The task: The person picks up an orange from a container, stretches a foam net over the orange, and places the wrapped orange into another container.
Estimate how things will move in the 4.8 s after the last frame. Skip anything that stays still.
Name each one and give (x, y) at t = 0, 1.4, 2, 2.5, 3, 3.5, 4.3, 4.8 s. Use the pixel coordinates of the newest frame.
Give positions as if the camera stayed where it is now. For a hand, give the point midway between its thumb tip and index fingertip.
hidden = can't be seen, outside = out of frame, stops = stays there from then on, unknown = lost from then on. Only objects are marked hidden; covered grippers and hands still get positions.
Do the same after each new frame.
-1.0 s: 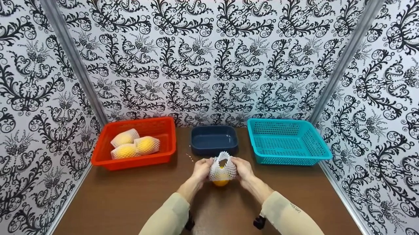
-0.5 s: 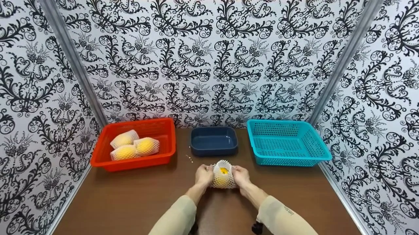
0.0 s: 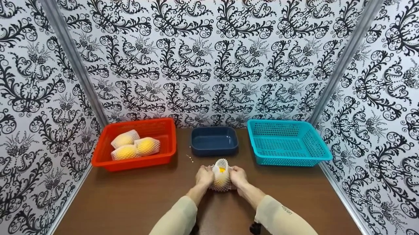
orange fruit: (221, 177) (217, 169) (214, 168) (215, 165) (218, 163) (222, 161) (216, 160) (205, 158)
white foam net sleeve: (221, 175) (216, 167) (214, 167) (214, 164) (218, 164) (222, 162) (216, 158) (206, 158)
left hand: (210, 170) (213, 172) (209, 171) (212, 169) (209, 163) (217, 161) (217, 162) (208, 158)
right hand: (229, 171) (228, 163) (227, 163) (217, 165) (221, 164) (225, 161) (220, 162) (212, 163)

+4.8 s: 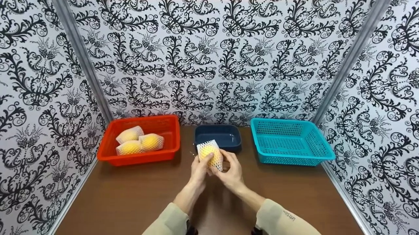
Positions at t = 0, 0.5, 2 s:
orange fruit: (209, 155) (191, 148) (163, 126)
white foam net sleeve: (209, 155) (191, 148) (163, 126)
left hand: (212, 155) (194, 147) (163, 127)
right hand: (216, 160) (205, 162) (172, 158)

